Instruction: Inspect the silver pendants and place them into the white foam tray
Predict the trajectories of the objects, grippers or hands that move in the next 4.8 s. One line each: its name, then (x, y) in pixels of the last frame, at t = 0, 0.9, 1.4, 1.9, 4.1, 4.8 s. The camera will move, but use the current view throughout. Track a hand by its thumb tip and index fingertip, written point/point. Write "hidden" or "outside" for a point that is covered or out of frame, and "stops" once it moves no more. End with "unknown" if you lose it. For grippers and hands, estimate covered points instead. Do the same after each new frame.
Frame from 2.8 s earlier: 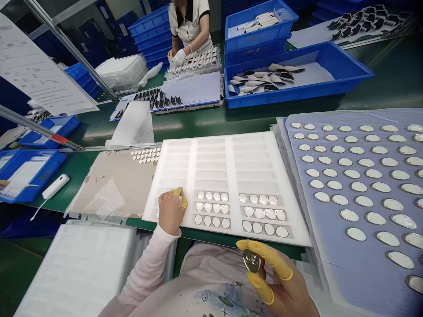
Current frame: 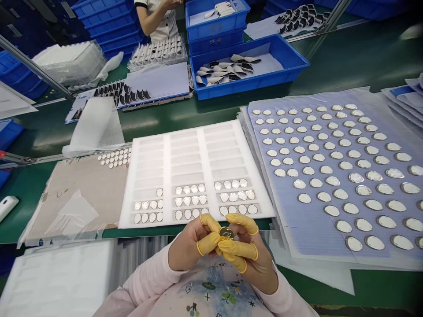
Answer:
silver oval pendant: (226, 234) (211, 221) (204, 233) (194, 246) hidden hidden
left hand: (221, 237)/(217, 238) (208, 220)/(205, 224) (204, 236)/(199, 231) (189, 248)/(191, 242) (127, 225)/(122, 222) unknown
right hand: (224, 251)/(220, 245) (214, 218)/(212, 224) (205, 231)/(205, 234) (196, 245)/(197, 245) (191, 257)/(190, 252) (191, 262)/(192, 264)

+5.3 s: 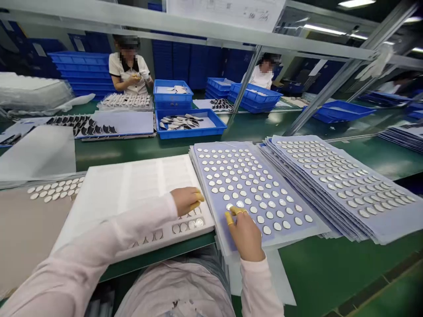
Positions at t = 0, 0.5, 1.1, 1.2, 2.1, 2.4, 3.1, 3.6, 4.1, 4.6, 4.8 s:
silver oval pendant: (214, 190) (206, 196) (186, 211) (182, 216) (176, 231) (176, 238) (177, 242) (175, 240) stops
silver oval pendant: (229, 207) (229, 206) (202, 217) (195, 220) (179, 233) (179, 239) (180, 244) (177, 241) (178, 242) stops
left hand: (196, 203)/(200, 205) (209, 189)/(211, 194) (182, 219)/(184, 225) (178, 221)/(179, 227) (176, 243)/(175, 238) (177, 250)/(171, 239) (179, 255)/(173, 243) (176, 252)/(168, 241) (177, 253)/(170, 237) (176, 257)/(179, 228) (178, 257)/(180, 229)
right hand: (228, 216)/(228, 212) (231, 210)/(231, 210) (206, 219)/(204, 222) (199, 222)/(198, 225) (180, 243)/(180, 243) (182, 244)/(181, 249) (177, 235)/(185, 248) (176, 245)/(177, 242) (174, 249)/(184, 250) (176, 253)/(184, 252) (176, 254)/(184, 252)

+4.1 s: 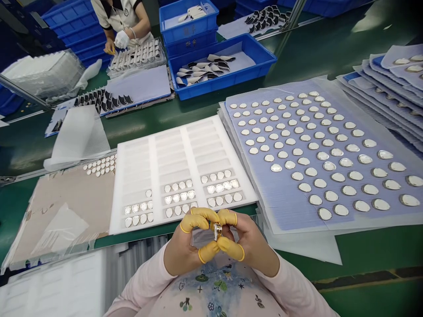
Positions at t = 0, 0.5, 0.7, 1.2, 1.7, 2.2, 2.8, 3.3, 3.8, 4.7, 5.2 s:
silver oval pendant: (215, 232) (218, 234) (218, 234) (218, 231) (217, 231) (219, 233) (219, 237) (221, 237) (218, 235) (216, 223) (216, 221)
silver oval pendant: (219, 231) (222, 233) (221, 233) (222, 231) (220, 232) (221, 234) (222, 237) (225, 236) (224, 233) (220, 223) (219, 221)
left hand: (219, 244)/(210, 229) (220, 254)/(221, 222) (222, 252)/(222, 223) (217, 244)/(214, 231) (212, 229)/(210, 238) (217, 235)/(212, 238) (216, 238)/(209, 244) (214, 237)/(215, 240) (224, 250)/(225, 220) (222, 234)/(225, 211) (219, 229)/(219, 207)
right hand: (215, 238)/(228, 239) (218, 241)/(228, 242) (217, 241)/(228, 241) (219, 238)/(220, 238) (224, 233)/(227, 241) (221, 234)/(224, 239) (214, 240)/(221, 243) (215, 242)/(221, 240) (212, 238)/(223, 240) (215, 218)/(217, 232) (212, 225)/(218, 226)

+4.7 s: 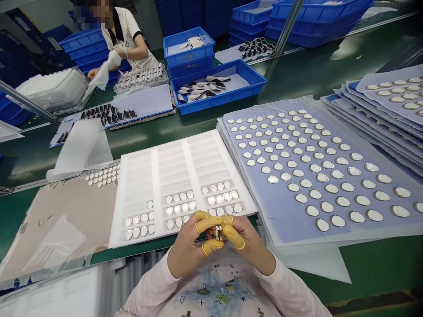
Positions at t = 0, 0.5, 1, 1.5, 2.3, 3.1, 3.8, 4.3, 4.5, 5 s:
silver oval pendant: (217, 233) (217, 231) (214, 235) (213, 239) (217, 237) (212, 232) (203, 236) (199, 232) (192, 230) (132, 211)
silver oval pendant: (221, 233) (221, 231) (217, 235) (216, 239) (220, 236) (215, 230) (221, 236) (217, 231) (210, 227) (150, 203)
left hand: (223, 245)/(225, 221) (220, 240)/(220, 218) (213, 243)/(215, 233) (217, 241)/(217, 231) (217, 240)/(223, 224) (217, 244)/(218, 225) (198, 249)/(208, 228) (193, 245)/(203, 226) (190, 241)/(197, 223) (138, 210)/(136, 203)
right hand: (217, 228)/(219, 243) (214, 236)/(219, 237) (213, 240)/(206, 223) (218, 230)/(209, 227) (220, 235)/(221, 242) (216, 236)/(209, 219) (219, 251)/(219, 232) (218, 246)/(216, 225) (210, 237)/(207, 220) (156, 212)/(154, 208)

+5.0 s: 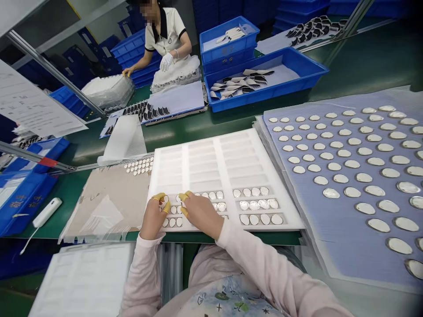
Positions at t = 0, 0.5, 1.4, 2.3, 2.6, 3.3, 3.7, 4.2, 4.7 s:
silver oval pendant: (180, 198) (166, 199) (173, 200) stops
silver oval pendant: (331, 193) (331, 193) (331, 193) (336, 193) (340, 193) (306, 255) (271, 248) (259, 250) (258, 257)
silver oval pendant: (399, 246) (399, 246) (399, 246) outside outside (386, 266) (320, 269) (288, 259) (298, 274)
left hand: (167, 202)/(165, 195) (162, 202)/(161, 197) (252, 234)/(263, 228) (325, 195)/(326, 199) (324, 197)/(330, 201) (299, 260)/(302, 267) (267, 259)/(268, 258) (263, 266)/(257, 256) (256, 263)/(250, 261)
right hand: (185, 207)/(183, 203) (177, 201)/(174, 201) (282, 227)/(273, 215) outside/(422, 281) outside (368, 266)/(367, 274) (274, 253)/(283, 265) (266, 254)/(268, 263) (272, 274)/(253, 248)

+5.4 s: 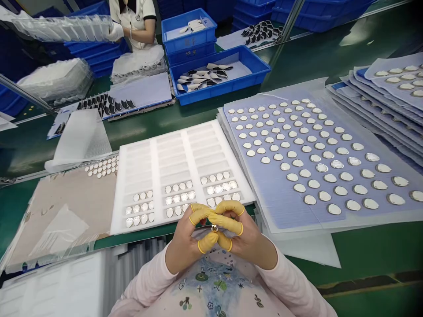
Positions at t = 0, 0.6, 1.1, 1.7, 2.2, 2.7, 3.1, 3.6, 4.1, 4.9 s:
silver oval pendant: (213, 228) (214, 223) (218, 225) (213, 218) (206, 225) (202, 220) (201, 216) (197, 211) (195, 207) (128, 198)
silver oval pendant: (216, 228) (217, 223) (221, 225) (215, 216) (223, 225) (226, 227) (211, 237) (217, 235) (216, 240) (198, 224)
left hand: (217, 233)/(215, 218) (214, 230)/(216, 213) (215, 226)/(223, 217) (213, 223)/(210, 214) (200, 226)/(211, 218) (196, 222)/(208, 216) (198, 218)/(208, 214) (195, 214)/(203, 207) (193, 210)/(200, 203) (128, 200)/(128, 202)
right hand: (217, 225)/(209, 220) (220, 219)/(216, 228) (217, 218)/(219, 229) (212, 231)/(210, 211) (232, 246)/(220, 219) (230, 247)/(213, 218) (214, 256)/(199, 230) (218, 250)/(206, 237) (210, 258)/(199, 238) (211, 238)/(202, 216)

